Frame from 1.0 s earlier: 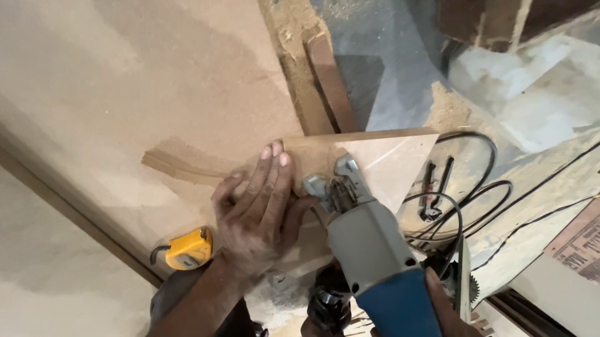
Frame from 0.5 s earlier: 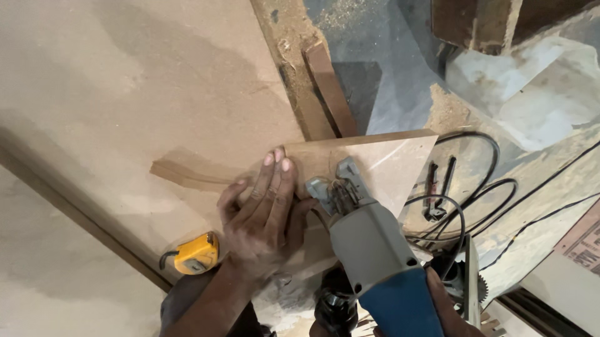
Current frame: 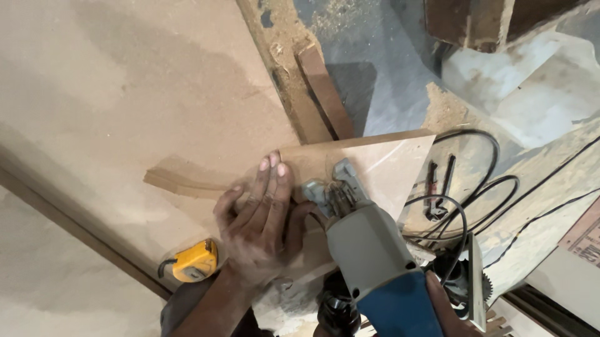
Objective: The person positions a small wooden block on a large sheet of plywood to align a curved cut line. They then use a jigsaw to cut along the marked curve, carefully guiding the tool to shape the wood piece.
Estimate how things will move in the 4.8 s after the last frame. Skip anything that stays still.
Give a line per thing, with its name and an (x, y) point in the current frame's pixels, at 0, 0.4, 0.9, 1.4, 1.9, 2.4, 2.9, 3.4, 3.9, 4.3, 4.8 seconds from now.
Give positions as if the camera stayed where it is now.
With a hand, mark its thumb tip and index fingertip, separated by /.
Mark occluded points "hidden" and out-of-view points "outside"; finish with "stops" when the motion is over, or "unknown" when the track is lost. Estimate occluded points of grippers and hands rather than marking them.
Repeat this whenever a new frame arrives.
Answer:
blue and grey jigsaw: (377, 261) (385, 251) (383, 248) (375, 254) (363, 256) (355, 257) (353, 255) (349, 257) (357, 250) stops
left hand: (305, 200)/(284, 165) (302, 197)/(278, 164) (301, 196)/(278, 164) (305, 197)/(285, 164) (304, 194)/(286, 160) (302, 194)/(286, 160) (301, 190)/(287, 157) (300, 189)/(286, 157) stops
right hand: (433, 271)/(395, 277) (440, 259)/(407, 262) (436, 256)/(408, 255) (429, 267)/(406, 262) (415, 262)/(376, 269) (409, 273)/(374, 273) (409, 274)/(378, 271) (401, 276)/(382, 268) (411, 254)/(339, 266) (411, 256)/(350, 259) (410, 258)/(357, 262)

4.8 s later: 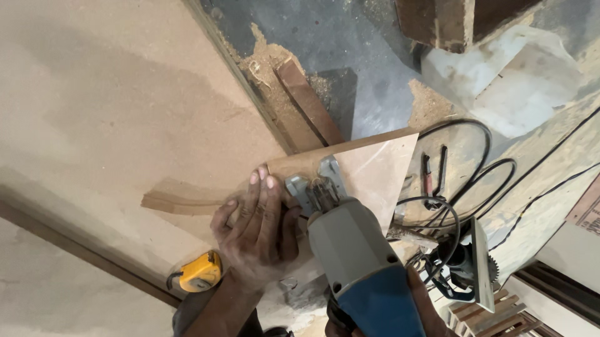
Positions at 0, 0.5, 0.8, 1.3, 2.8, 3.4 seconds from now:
left hand: (286, 211)/(272, 179) (284, 207)/(271, 176) (286, 206)/(274, 176) (281, 201)/(273, 173) (284, 191)/(269, 170) (278, 185)/(275, 158)
right hand: (413, 264)/(362, 269) (410, 264)/(383, 263) (420, 265)/(394, 263) (415, 271)/(391, 266) (401, 270)/(391, 260) (400, 278)/(389, 271)

